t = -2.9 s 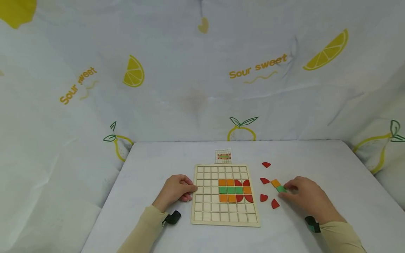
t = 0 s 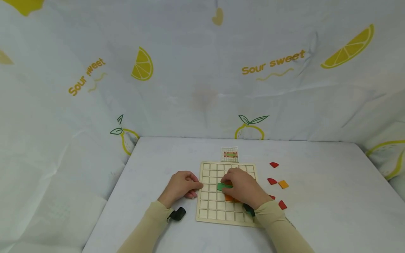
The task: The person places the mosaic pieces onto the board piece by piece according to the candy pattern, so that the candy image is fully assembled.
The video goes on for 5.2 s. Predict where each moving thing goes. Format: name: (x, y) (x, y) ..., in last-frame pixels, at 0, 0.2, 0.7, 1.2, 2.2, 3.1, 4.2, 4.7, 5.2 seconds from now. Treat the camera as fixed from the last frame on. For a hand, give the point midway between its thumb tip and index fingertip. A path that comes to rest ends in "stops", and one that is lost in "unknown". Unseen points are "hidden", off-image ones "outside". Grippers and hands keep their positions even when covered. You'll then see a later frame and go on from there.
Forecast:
right hand: (227, 189) (226, 189) (229, 187) (273, 180) (291, 184) (289, 183) (286, 167) (281, 167) (272, 170)

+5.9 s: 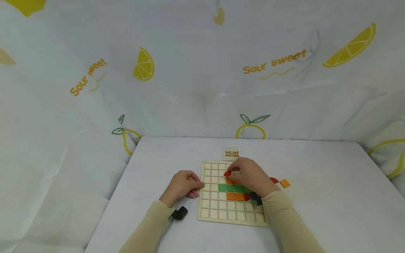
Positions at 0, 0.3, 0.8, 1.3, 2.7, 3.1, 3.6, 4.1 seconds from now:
red quarter-circle tile: (228, 174) (224, 178) stops
right hand: (233, 175) (229, 179) (228, 180) (228, 182) (288, 201) (291, 207) stops

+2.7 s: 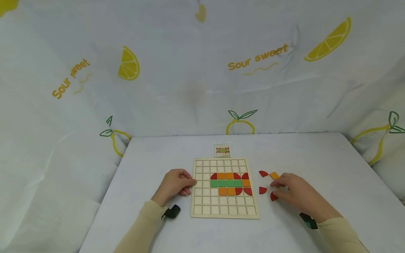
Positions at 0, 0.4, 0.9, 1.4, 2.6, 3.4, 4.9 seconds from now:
red quarter-circle tile: (273, 197) (273, 196) (274, 196) (273, 194) (241, 182) (215, 189) (214, 191)
right hand: (277, 193) (280, 199) (280, 200) (280, 200) (248, 187) (222, 192) (228, 187)

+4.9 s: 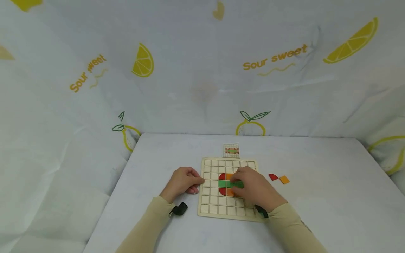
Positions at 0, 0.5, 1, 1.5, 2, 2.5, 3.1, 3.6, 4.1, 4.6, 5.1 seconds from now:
orange square tile: (284, 180) (285, 180) (285, 180) (279, 179) (247, 176) (223, 178) (214, 182) stops
right hand: (237, 189) (276, 178) (291, 182) (283, 182) (252, 179) (227, 181) (218, 185) (218, 185) (240, 179) (273, 178) (279, 178)

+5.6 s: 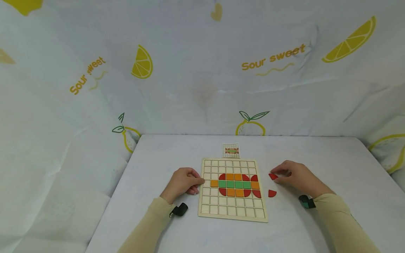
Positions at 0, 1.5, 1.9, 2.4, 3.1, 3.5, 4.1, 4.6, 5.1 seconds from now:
red quarter-circle tile: (273, 176) (250, 169) (234, 169) (218, 171) (214, 174) stops
right hand: (278, 178) (254, 171) (237, 170) (221, 174) (217, 177) (217, 177) (217, 178) (244, 176) (276, 196)

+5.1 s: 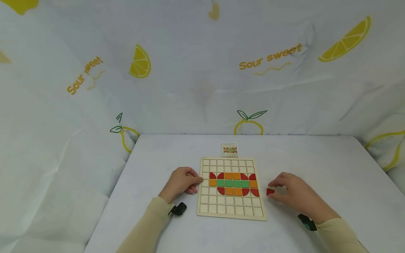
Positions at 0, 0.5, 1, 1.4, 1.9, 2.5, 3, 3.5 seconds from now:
red quarter-circle tile: (270, 192) (270, 192) (270, 192) (270, 191) (255, 182) (223, 184) (213, 189) (212, 189)
right hand: (274, 194) (275, 197) (274, 197) (273, 195) (259, 186) (227, 187) (217, 192) (216, 192)

